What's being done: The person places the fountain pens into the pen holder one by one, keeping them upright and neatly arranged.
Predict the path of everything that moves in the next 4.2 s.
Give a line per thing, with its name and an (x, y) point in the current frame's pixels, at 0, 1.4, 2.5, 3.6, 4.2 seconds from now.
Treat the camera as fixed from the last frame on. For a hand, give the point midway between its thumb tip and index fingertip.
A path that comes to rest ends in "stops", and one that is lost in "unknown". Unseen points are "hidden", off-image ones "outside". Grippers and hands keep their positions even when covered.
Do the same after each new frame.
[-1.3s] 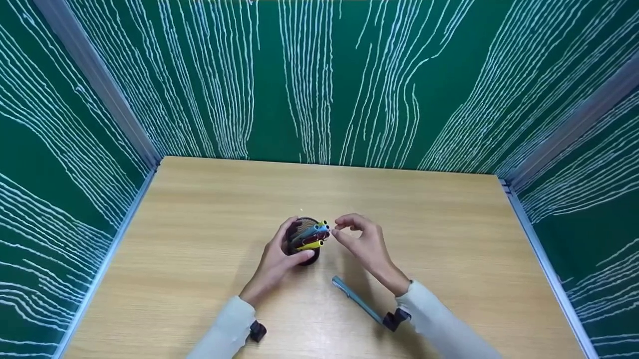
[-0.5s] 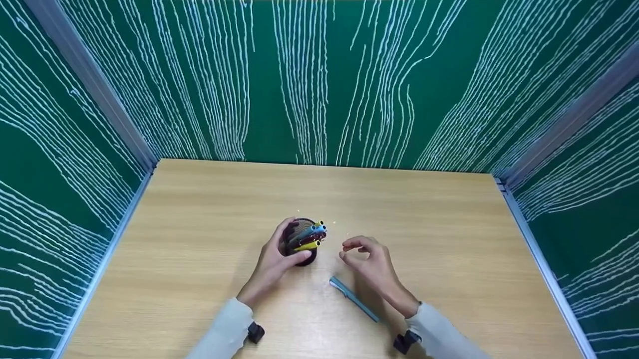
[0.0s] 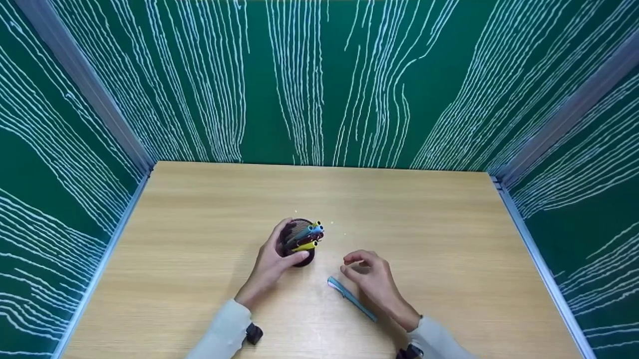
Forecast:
light blue fountain pen: (351, 299) (351, 299) (351, 296) (352, 288) (356, 279)
right hand: (355, 262) (354, 287) (353, 289) (356, 284) (364, 277)

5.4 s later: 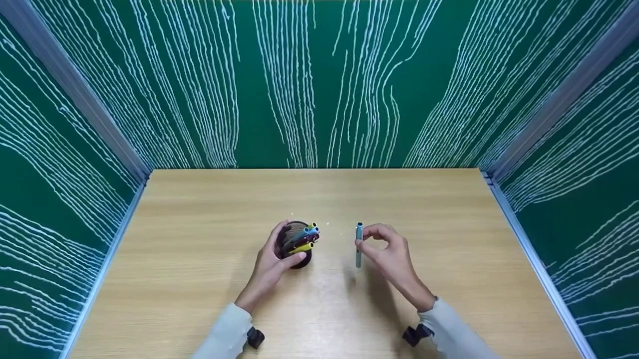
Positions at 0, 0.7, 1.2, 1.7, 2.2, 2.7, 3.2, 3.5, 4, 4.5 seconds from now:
light blue fountain pen: (358, 245) (358, 226) (354, 221) (349, 221) (339, 219) (323, 217) (315, 218) (313, 220) (310, 224) (305, 227)
right hand: (371, 237) (374, 220) (375, 215) (369, 215) (359, 213) (345, 211) (337, 212) (336, 213) (331, 218) (325, 221)

